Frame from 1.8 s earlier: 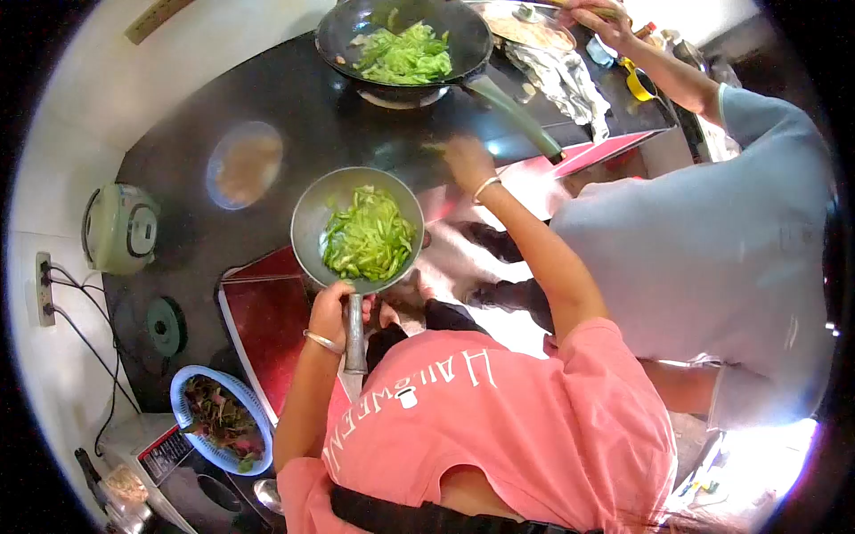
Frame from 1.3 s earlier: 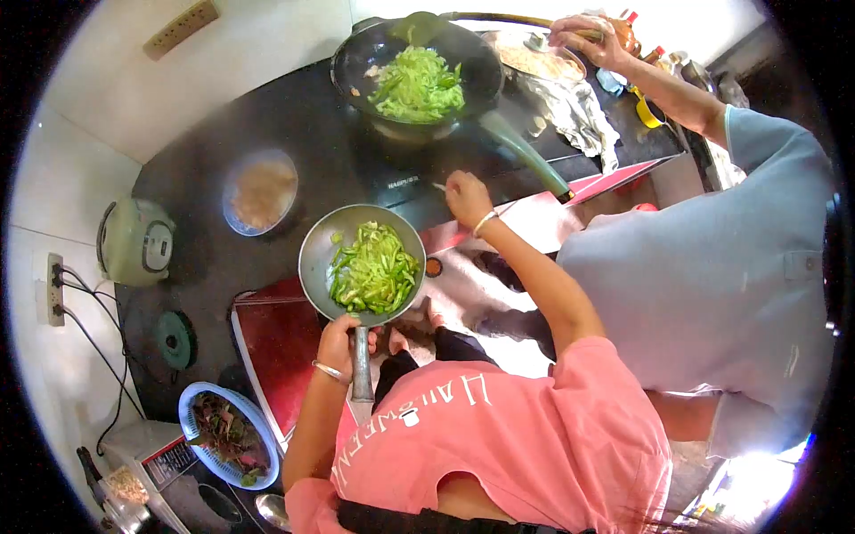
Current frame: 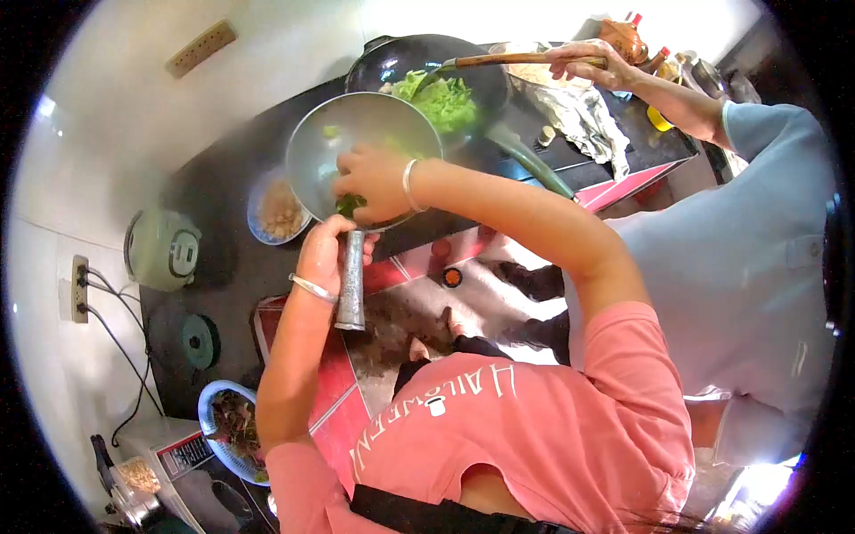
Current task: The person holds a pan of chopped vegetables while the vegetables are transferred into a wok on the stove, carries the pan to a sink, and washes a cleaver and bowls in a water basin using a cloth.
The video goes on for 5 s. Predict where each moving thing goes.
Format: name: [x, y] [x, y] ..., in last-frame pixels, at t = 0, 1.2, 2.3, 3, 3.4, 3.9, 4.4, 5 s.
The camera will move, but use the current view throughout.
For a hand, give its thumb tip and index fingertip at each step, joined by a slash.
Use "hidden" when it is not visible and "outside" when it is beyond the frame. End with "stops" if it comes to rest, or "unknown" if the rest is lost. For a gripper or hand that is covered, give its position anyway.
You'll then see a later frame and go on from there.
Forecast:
small metal pan with handle: [363, 160] [352, 74] [342, 83] [341, 92] [343, 113] [334, 164] [366, 230] [523, 379]
chopped green vegetables: [367, 190] [394, 53] [412, 63] stops
left hand: [350, 219]/[362, 216] [343, 111]/[352, 117] [335, 124]/[345, 129] [331, 133]/[340, 137] [330, 167]/[341, 171] [323, 220]/[338, 221] [353, 289]/[367, 283] [487, 405]/[485, 407]
right hand: [360, 212]/[348, 193] [383, 52]/[373, 42] [370, 83]/[369, 75] [410, 63]/[405, 60] [325, 131]/[320, 127] [383, 65]/[382, 59] [473, 246]/[475, 247] [581, 415]/[580, 411]

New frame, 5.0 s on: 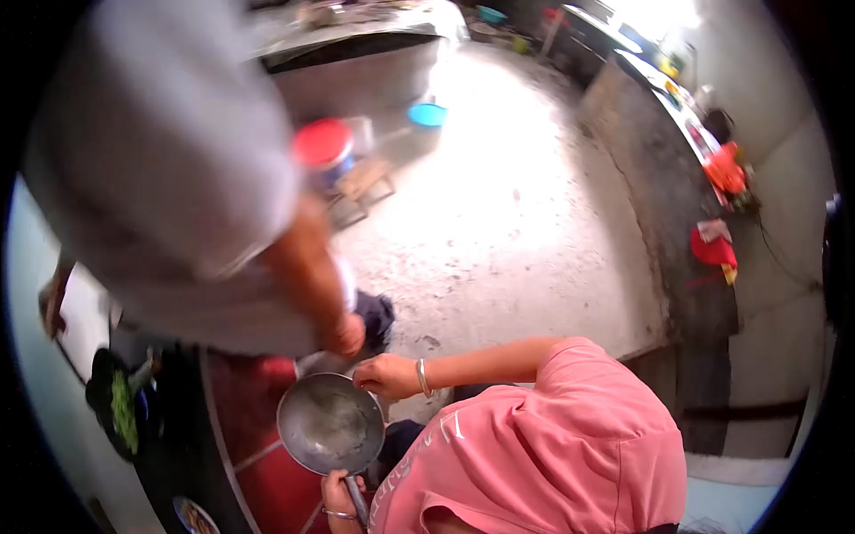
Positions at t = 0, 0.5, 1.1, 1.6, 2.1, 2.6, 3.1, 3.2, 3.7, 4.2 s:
small metal pan with handle: [330, 423] [529, 201] [539, 88] [545, 53] [546, 35] [564, 26] [576, 23] [578, 23] [587, 27] [601, 35]
left hand: [340, 471]/[348, 468] [497, 252]/[504, 259] [522, 108]/[526, 115] [534, 62]/[536, 67] [538, 40]/[540, 44] [560, 27]/[561, 30] [573, 22]/[573, 24] [574, 23]/[575, 24] [582, 26]/[582, 27] [596, 33]/[595, 33]
right hand: [365, 391]/[361, 389] [553, 195]/[549, 190] [634, 244]/[633, 243] [615, 151]/[613, 152] [606, 90]/[605, 90] [613, 66]/[612, 67] [609, 47]/[608, 47] [609, 47]/[609, 47] [613, 50]/[612, 50] [614, 55]/[614, 56]

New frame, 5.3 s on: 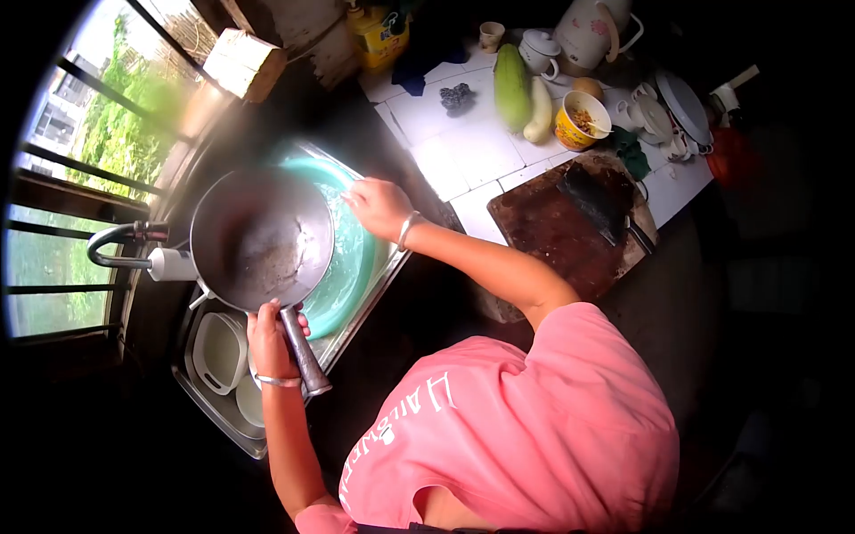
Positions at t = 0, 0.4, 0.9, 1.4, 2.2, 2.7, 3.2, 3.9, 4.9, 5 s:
small metal pan with handle: [262, 240] [400, 145] [437, 120] [434, 85] stops
steel cleaver: [597, 203] [597, 203] [597, 203] [597, 203] [597, 203] [577, 217] [385, 221] [332, 233] [331, 238] [329, 230]
dark green dishcloth: [627, 151] [627, 151] [627, 151] [627, 151] [627, 151] [627, 151] [627, 151] [627, 151] [636, 153] [646, 156]
left hand: [273, 301]/[277, 304] [391, 186]/[404, 196] [422, 159]/[429, 166] [400, 193]/[396, 183] [304, 349]/[305, 338] [289, 394]/[291, 384] [296, 390]/[298, 377] [351, 288]/[377, 290] [355, 281]/[349, 295] [353, 281]/[345, 295]
right hand: [347, 200]/[353, 206] [439, 169]/[431, 182] [467, 139]/[456, 140] [457, 106]/[458, 110] [635, 250]/[641, 234] [593, 288]/[606, 290] [423, 313]/[439, 291] [363, 290]/[366, 296] [645, 154]/[648, 161] [662, 157]/[659, 165]

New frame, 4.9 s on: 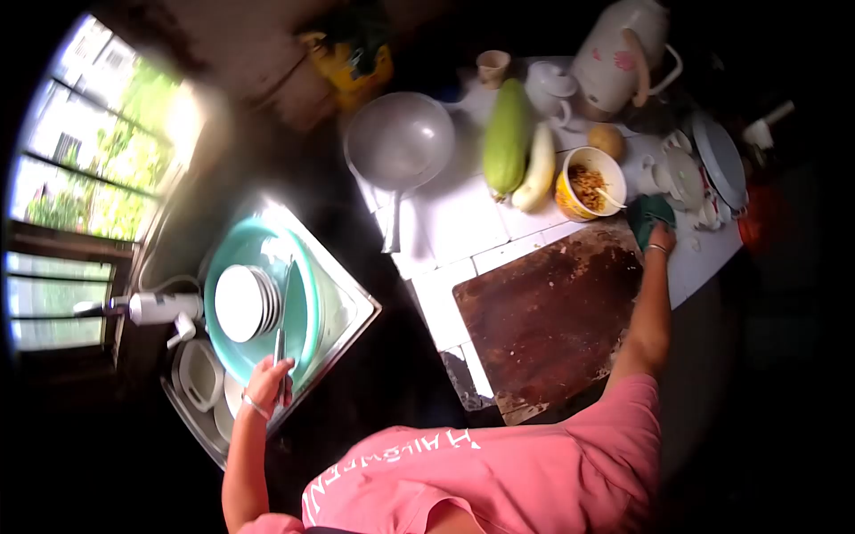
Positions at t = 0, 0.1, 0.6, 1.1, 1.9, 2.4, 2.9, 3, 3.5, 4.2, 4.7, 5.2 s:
steel cleaver: [285, 310] [282, 303] [277, 355] [232, 406] [235, 372] [226, 385] [225, 405] [227, 402] [236, 401] [232, 415] [216, 419] [205, 395]
dark green dishcloth: [651, 218] [661, 223] [518, 243] [292, 309] [204, 391] [275, 299] [268, 346] [242, 365] [254, 362] [211, 394] [261, 348] [241, 380]
left hand: [290, 361]/[286, 371] [288, 362]/[282, 371] [267, 421]/[263, 424] [236, 468]/[226, 460] [214, 443]/[207, 436] [214, 458]/[204, 445] [220, 461]/[211, 454] [222, 455]/[213, 450] [230, 452]/[222, 447] [230, 449]/[221, 442] [213, 476]/[202, 464] [202, 451]/[217, 450]
right hand: [660, 221]/[664, 227] [679, 228]/[676, 234] [580, 232]/[565, 202] [284, 334]/[283, 310] [212, 395]/[207, 382] [276, 304]/[274, 292] [264, 347]/[261, 335] [243, 373]/[241, 358] [260, 368]/[259, 359] [215, 398]/[211, 390] [269, 354]/[266, 347] [234, 381]/[228, 368]

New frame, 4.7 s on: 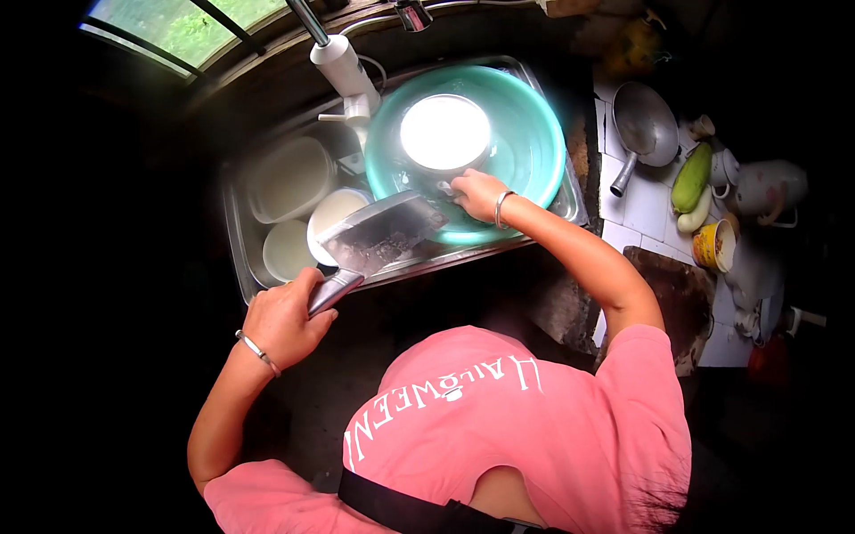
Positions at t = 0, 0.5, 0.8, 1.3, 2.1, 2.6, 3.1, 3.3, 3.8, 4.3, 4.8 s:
steel cleaver: [381, 232] [365, 196] [374, 183] [355, 212] [373, 183] [353, 196] [371, 180] [376, 182] [402, 226] [413, 257] [360, 234]
dark green dishcloth: [449, 188] [443, 205] [376, 210] [402, 184] [390, 187] [454, 209] [396, 218] [382, 206] [419, 166] [418, 195] [483, 196]
left hand: [328, 312]/[316, 288] [321, 267]/[346, 276] [353, 260]/[380, 265] [322, 290]/[351, 292] [371, 261]/[393, 265] [340, 280]/[369, 278] [370, 263]/[391, 265] [367, 269]/[387, 273] [364, 295]/[380, 304] [359, 298]/[380, 312] [292, 318]/[325, 325]
right hand: [460, 199]/[454, 191] [437, 200]/[433, 182] [385, 224]/[379, 203] [418, 199]/[407, 189] [393, 195]/[395, 182] [467, 213]/[456, 204] [411, 225]/[404, 209] [394, 212]/[391, 199] [422, 169]/[426, 161] [422, 202]/[429, 188] [493, 194]/[494, 188]

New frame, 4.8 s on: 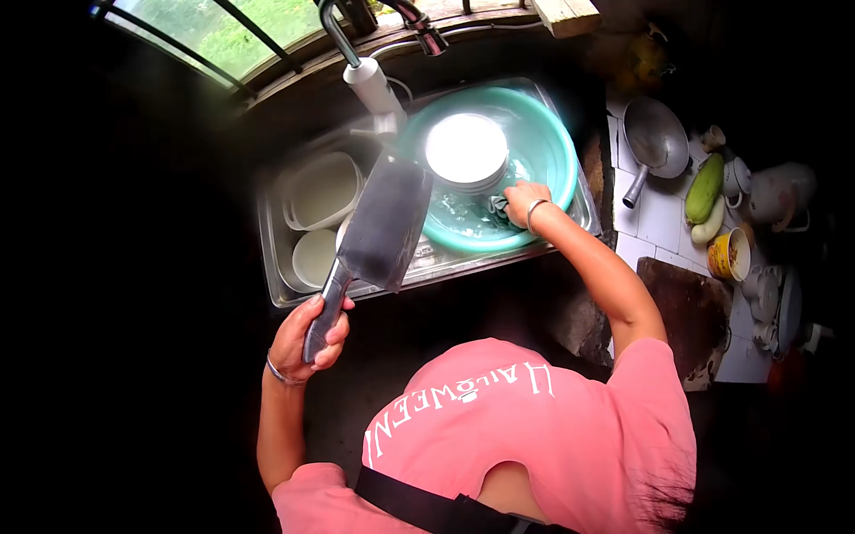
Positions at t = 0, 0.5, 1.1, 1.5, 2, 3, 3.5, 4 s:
steel cleaver: [385, 224] [177, 267] [38, 178] [48, 154] [53, 150] [117, 112] [156, 97] [156, 97]
dark green dishcloth: [501, 207] [511, 212] [503, 208] [499, 210] [495, 208] [475, 212] [366, 193] [335, 148]
left hand: [317, 298]/[347, 307] [215, 301]/[195, 295] [94, 184]/[80, 195] [102, 162]/[88, 173] [107, 162]/[97, 172] [230, 206]/[217, 195] [383, 193]/[376, 170] [314, 149]/[308, 143]
right hand: [510, 206]/[511, 200] [516, 210]/[519, 196] [518, 217]/[522, 204] [516, 216]/[521, 202] [515, 216]/[521, 204] [492, 197]/[499, 196] [358, 178]/[366, 173] [496, 195]/[489, 193]

